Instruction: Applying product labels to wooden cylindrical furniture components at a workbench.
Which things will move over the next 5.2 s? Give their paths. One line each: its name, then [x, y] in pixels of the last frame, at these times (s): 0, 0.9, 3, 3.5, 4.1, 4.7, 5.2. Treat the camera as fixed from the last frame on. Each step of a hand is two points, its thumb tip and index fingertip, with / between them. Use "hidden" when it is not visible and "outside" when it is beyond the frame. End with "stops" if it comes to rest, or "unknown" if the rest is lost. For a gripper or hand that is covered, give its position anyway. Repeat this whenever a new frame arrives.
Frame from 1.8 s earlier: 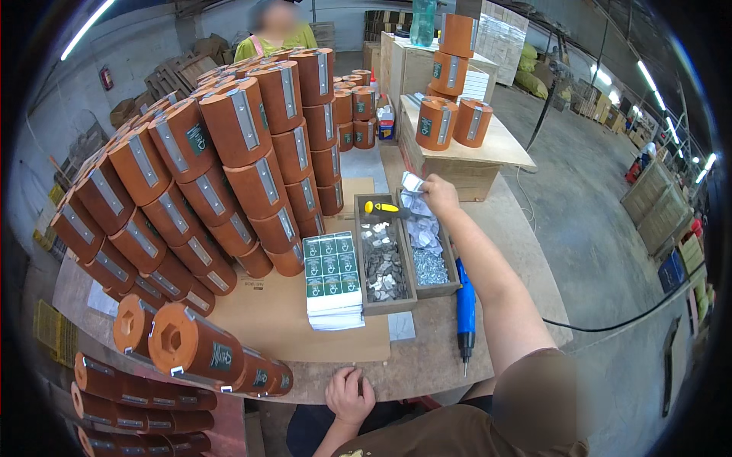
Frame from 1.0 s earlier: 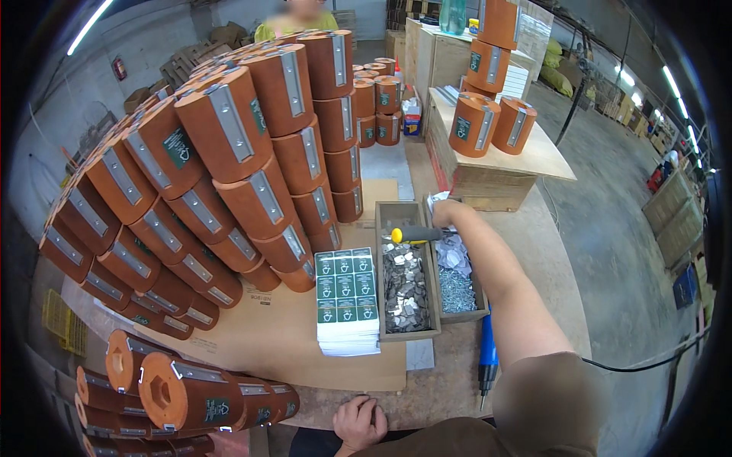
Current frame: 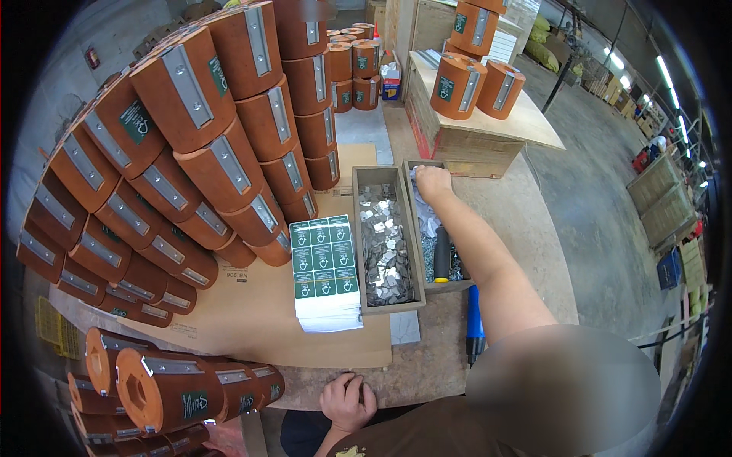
yellow and black handled hand tool: [441, 254] [439, 209] [388, 176] stops
sheet of green labels: [323, 257] [323, 257] [320, 256] [321, 255] [316, 243] [322, 289] [318, 273]
left hand: [364, 386]/[360, 379] [364, 383]/[360, 377] [367, 382]/[363, 376] [366, 381]/[362, 375] [366, 381]/[362, 375] [352, 367]/[340, 356] [328, 278]/[304, 252]
right hand: [425, 177]/[424, 176] [445, 221]/[428, 206] [331, 229]/[334, 220] [335, 220]/[339, 213] [330, 231]/[331, 226] [344, 288]/[344, 283] [346, 266]/[346, 264]

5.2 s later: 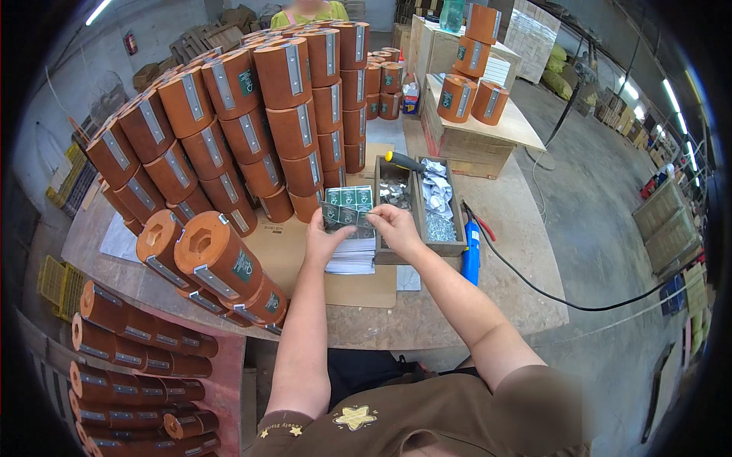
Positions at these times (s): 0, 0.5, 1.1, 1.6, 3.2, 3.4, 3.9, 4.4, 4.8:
sheet of green labels: [348, 217] [362, 155] [412, 294] [412, 305] [388, 294] [390, 296] [401, 287] [414, 299] [414, 299]
green label sticker: hidden hidden hidden [388, 324] [389, 316] [391, 318] [414, 312] [413, 318] [398, 336]
left hand: [353, 229]/[337, 207] [355, 234]/[338, 213] [368, 299]/[369, 287] [394, 334]/[399, 331] [392, 328]/[397, 328] [396, 333]/[395, 332] [400, 327]/[404, 327] [393, 327]/[398, 337] [395, 346]/[395, 350]
right hand: [369, 216]/[369, 216] [406, 140]/[403, 144] [438, 265]/[437, 254] [439, 281]/[439, 272] [404, 331]/[402, 322] [404, 337]/[403, 325] [419, 316]/[420, 307] [418, 324]/[417, 315] [403, 335]/[400, 323]

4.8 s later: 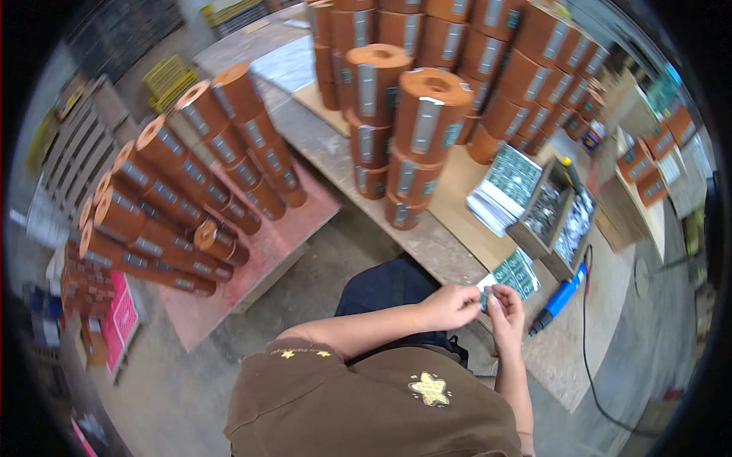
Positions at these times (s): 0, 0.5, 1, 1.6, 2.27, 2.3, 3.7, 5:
green label sticker: [485, 299] [479, 279] [453, 297] [453, 300] [494, 348] [494, 352] [511, 403] hidden
wooden cylinder with metal strips: [217, 240] [217, 240] [214, 238] hidden hidden hidden [506, 240] [482, 241]
left hand: [477, 305]/[473, 308] [362, 248]/[357, 239] [233, 230]/[212, 257] [300, 196]/[272, 218] [405, 189]/[373, 170] [409, 189]/[378, 167] [534, 266]/[540, 222] [507, 257]/[521, 221]
right hand: [489, 301]/[494, 290] [483, 283]/[487, 281] [460, 293]/[473, 275] [455, 298]/[460, 297] [498, 348]/[500, 348] [499, 352]/[501, 353] [513, 405]/[515, 405] [469, 404]/[469, 402]

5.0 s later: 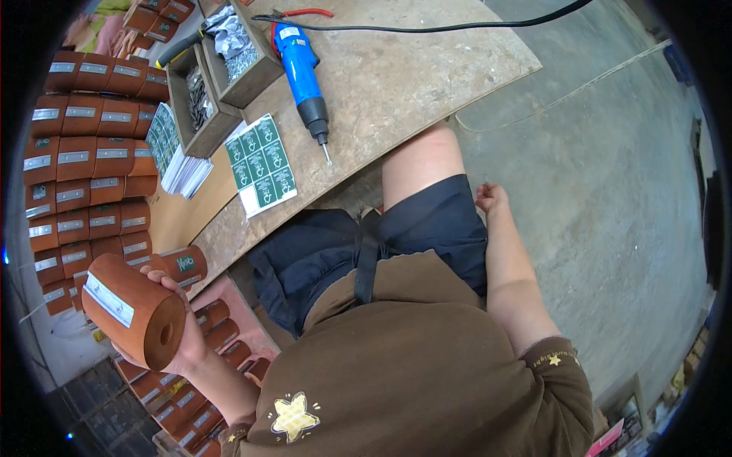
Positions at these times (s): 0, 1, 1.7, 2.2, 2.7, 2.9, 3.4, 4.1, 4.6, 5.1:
green label sticker: hidden [561, 137] [541, 156] [515, 92] [511, 92] [515, 90] [515, 102] [596, 223] [586, 229] [438, 209]
wooden cylinder with metal strips: [134, 311] [165, 360] [154, 372] [166, 372] [168, 369] [171, 367] [182, 377] [118, 344] [129, 330] [295, 293]
left hand: [116, 339]/[112, 278] [155, 397]/[141, 337] [147, 379]/[137, 336] [161, 377]/[155, 341] [164, 368]/[159, 338] [167, 370]/[160, 340] [161, 366]/[157, 338] [109, 349]/[105, 306] [112, 339]/[110, 289] [258, 315]/[277, 252]
right hand: [486, 180]/[483, 179] [562, 144]/[558, 145] [544, 162]/[541, 162] [523, 101]/[519, 101] [519, 94]/[512, 95] [523, 99]/[518, 98] [525, 114]/[525, 114] [596, 229]/[595, 228] [590, 235]/[589, 236] [458, 194]/[461, 186]

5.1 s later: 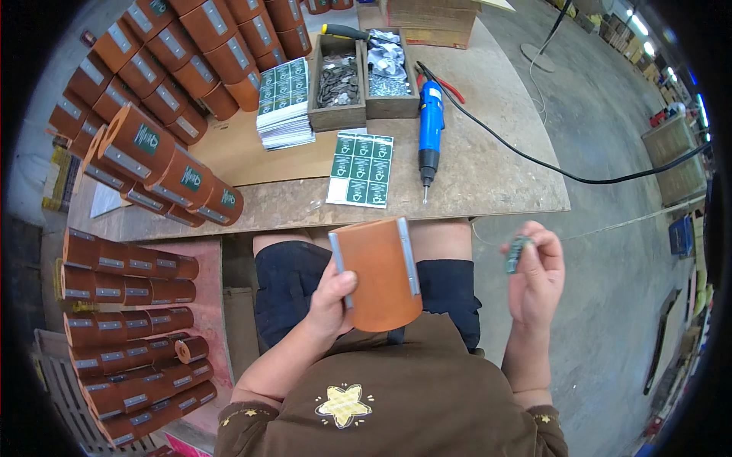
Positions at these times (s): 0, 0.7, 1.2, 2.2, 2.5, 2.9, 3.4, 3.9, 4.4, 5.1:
green label sticker: [516, 254] [368, 273] [370, 277] [343, 278] [369, 288] [64, 198] hidden hidden hidden hidden
wooden cylinder with metal strips: [376, 274] [363, 269] [364, 274] [347, 272] [362, 266] [29, 220] [135, 217] [159, 214] stops
left hand: [348, 273]/[372, 236] [342, 271]/[357, 234] [358, 286]/[359, 238] [319, 255]/[354, 231] [358, 290]/[338, 222] [55, 212]/[27, 195] [146, 206]/[124, 216] [165, 233]/[150, 229] [338, 212]/[326, 197] [357, 203]/[354, 197]
right hand: [531, 249]/[535, 245] [374, 262]/[380, 259] [375, 265]/[383, 264] [349, 305]/[369, 210] [357, 311]/[375, 209] [393, 269]/[412, 193] [410, 257]/[420, 209] [390, 243]/[394, 206] [377, 210]/[375, 194] [378, 211]/[376, 201]

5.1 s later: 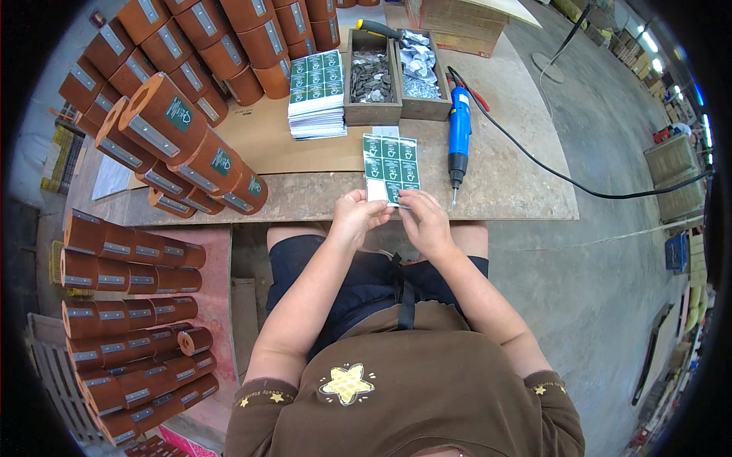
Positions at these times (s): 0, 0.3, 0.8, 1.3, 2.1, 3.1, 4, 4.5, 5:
green label sticker: [393, 193] [396, 194] [395, 192] [422, 169] [428, 162] [325, 244] [330, 251] [265, 277] [285, 273]
wooden cylinder with metal strips: [194, 340] [194, 340] [194, 340] [194, 340] [194, 340] [194, 340] [196, 340] [247, 285] [268, 281]
left hand: [384, 201]/[380, 195] [389, 206]/[385, 197] [395, 207]/[392, 196] [375, 202]/[365, 194] [398, 194]/[402, 171] [301, 257]/[281, 235] [196, 331]/[207, 349] [227, 283]/[245, 261] [257, 281]/[267, 246]
right hand: [405, 210]/[405, 200] [403, 213]/[404, 204] [405, 210]/[405, 204] [434, 171]/[429, 171] [436, 174]/[436, 168] [334, 229]/[337, 228] [343, 240]/[348, 238] [272, 267]/[276, 262] [284, 266]/[294, 263]

